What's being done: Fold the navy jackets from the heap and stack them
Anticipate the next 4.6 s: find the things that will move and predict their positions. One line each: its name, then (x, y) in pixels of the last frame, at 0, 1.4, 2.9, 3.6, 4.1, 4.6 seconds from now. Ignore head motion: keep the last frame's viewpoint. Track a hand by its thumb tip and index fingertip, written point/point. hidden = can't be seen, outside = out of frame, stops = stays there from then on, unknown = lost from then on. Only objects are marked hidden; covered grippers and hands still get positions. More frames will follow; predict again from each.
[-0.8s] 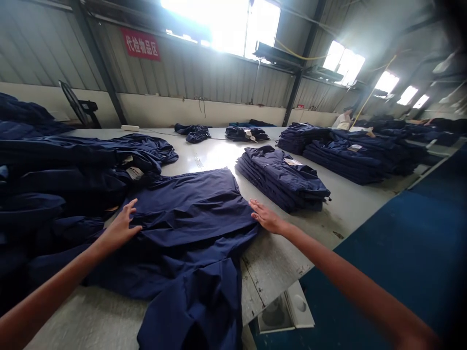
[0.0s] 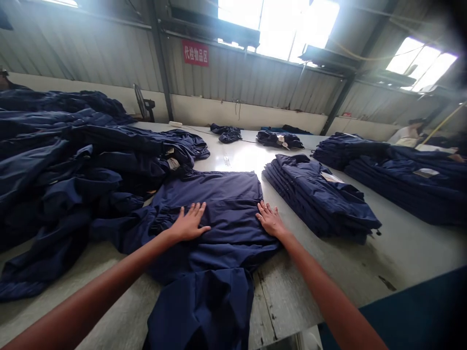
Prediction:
navy hooded jacket: (213, 229) (216, 235) (184, 233) (189, 237) (188, 239) (202, 233)
left hand: (213, 225)/(209, 205) (142, 210)/(151, 207) (102, 225)/(99, 222) (119, 227)/(114, 210) (140, 237)/(118, 214) (118, 253)/(140, 232)

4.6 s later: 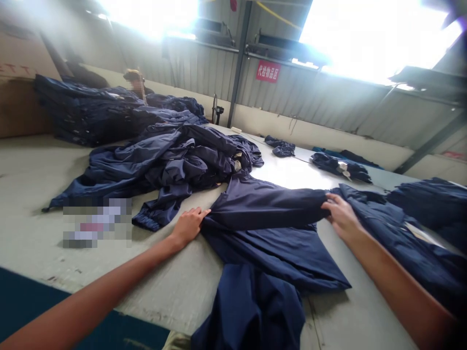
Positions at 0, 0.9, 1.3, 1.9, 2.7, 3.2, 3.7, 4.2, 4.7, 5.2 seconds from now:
navy hooded jacket: (263, 233) (262, 235) (262, 235) (261, 227) (267, 224) (261, 228) (261, 227) (264, 227) stops
left hand: (197, 221)/(211, 211) (237, 210)/(236, 199) (236, 221)/(234, 204) (240, 214)/(236, 200) (228, 212)/(231, 203) (229, 213)/(232, 203) (228, 212)/(231, 202) (238, 218)/(237, 202) (254, 211)/(253, 202) (247, 212)/(247, 203)
right hand: (319, 205)/(321, 196) (289, 229)/(290, 218) (288, 233)/(288, 223) (289, 224)/(288, 215) (233, 206)/(235, 198) (265, 215)/(264, 207) (300, 221)/(297, 213) (301, 246)/(299, 219) (270, 214)/(270, 206) (284, 223)/(284, 215)

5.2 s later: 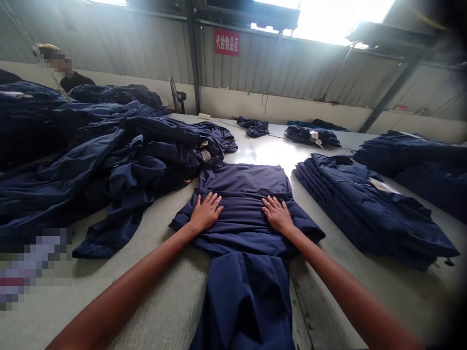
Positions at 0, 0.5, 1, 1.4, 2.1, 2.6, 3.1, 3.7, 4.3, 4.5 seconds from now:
navy hooded jacket: (244, 219) (247, 216) (247, 229) (245, 228) (245, 223) (249, 225) (245, 213) (246, 208) (245, 209) (247, 213)
left hand: (222, 206)/(222, 196) (222, 203)/(223, 196) (207, 287)/(222, 279) (190, 345)/(214, 329) outside (221, 243)/(226, 240) (237, 216)/(234, 195) (233, 193)/(234, 188) (216, 220)/(229, 199) (212, 210)/(223, 195)
right hand: (262, 207)/(261, 198) (264, 203)/(262, 197) (281, 286)/(269, 269) outside/(275, 326) outside (299, 252)/(293, 255) (267, 216)/(270, 207) (275, 192)/(274, 191) (283, 231)/(277, 218) (293, 227)/(288, 211)

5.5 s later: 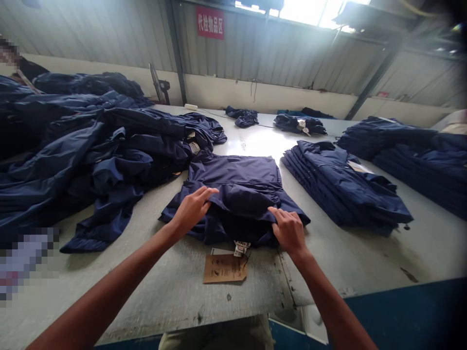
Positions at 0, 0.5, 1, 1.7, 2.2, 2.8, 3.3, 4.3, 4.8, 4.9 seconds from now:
left hand: (207, 199)/(216, 190) (207, 206)/(221, 201) (213, 208)/(224, 201) (215, 191)/(220, 184) (214, 200)/(221, 187) (206, 220)/(221, 205) (233, 218)/(224, 191) (240, 212)/(237, 190) (239, 212)/(236, 194) (239, 212)/(236, 195)
right hand: (279, 219)/(272, 206) (282, 216)/(274, 204) (282, 215)/(277, 211) (277, 198)/(278, 198) (279, 207)/(277, 200) (282, 231)/(279, 216) (254, 215)/(265, 192) (243, 209)/(249, 190) (243, 210)/(246, 193) (243, 210)/(246, 194)

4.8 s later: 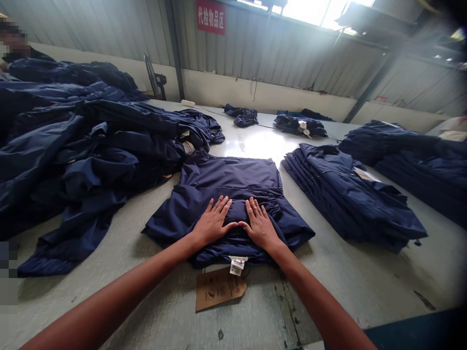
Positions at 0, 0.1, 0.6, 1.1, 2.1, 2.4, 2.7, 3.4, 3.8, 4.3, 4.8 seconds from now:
navy hooded jacket: (230, 207) (230, 208) (230, 207) (230, 207) (229, 210) (225, 213) stops
left hand: (236, 223)/(233, 202) (236, 223)/(233, 202) (236, 223)/(232, 205) (236, 222)/(233, 205) (236, 258)/(238, 260) (238, 248)/(237, 252) (239, 244)/(236, 248) (237, 247)/(241, 255) (237, 251)/(241, 253) (236, 246)/(235, 250) (247, 245)/(246, 240)
right hand: (241, 221)/(245, 201) (241, 220)/(245, 201) (240, 221)/(244, 204) (239, 222)/(243, 205) (247, 219)/(242, 219) (246, 232)/(239, 224) (241, 252)/(235, 225) (238, 252)/(233, 215) (239, 246)/(235, 214) stops

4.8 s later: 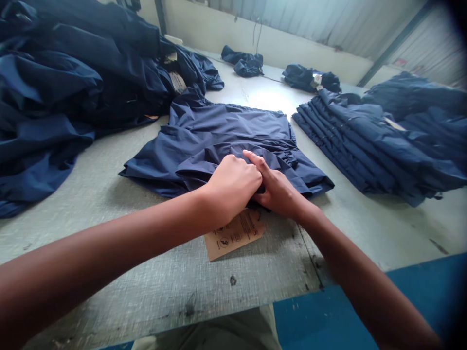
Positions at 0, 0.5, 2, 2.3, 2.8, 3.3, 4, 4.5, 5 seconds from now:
navy hooded jacket: (228, 154) (229, 153) (233, 162) (237, 158) (234, 157) (237, 156) (237, 158) (235, 159) (233, 159)
cardboard hang tags: (233, 236) (233, 236) (233, 236) (233, 236) (233, 236) (233, 236) (237, 233) (252, 275) (253, 281)
left hand: (260, 189)/(257, 185) (250, 186)/(247, 188) (230, 198)/(227, 173) (245, 171)/(240, 155) (244, 181)/(243, 163) (253, 197)/(256, 193) (248, 232)/(260, 225) (250, 253)/(248, 242) (258, 256)/(245, 257)
right hand: (253, 191)/(243, 149) (260, 185)/(245, 156) (267, 190)/(261, 173) (254, 176)/(252, 154) (245, 181)/(241, 161) (266, 165)/(257, 147) (264, 169)/(255, 150) stops

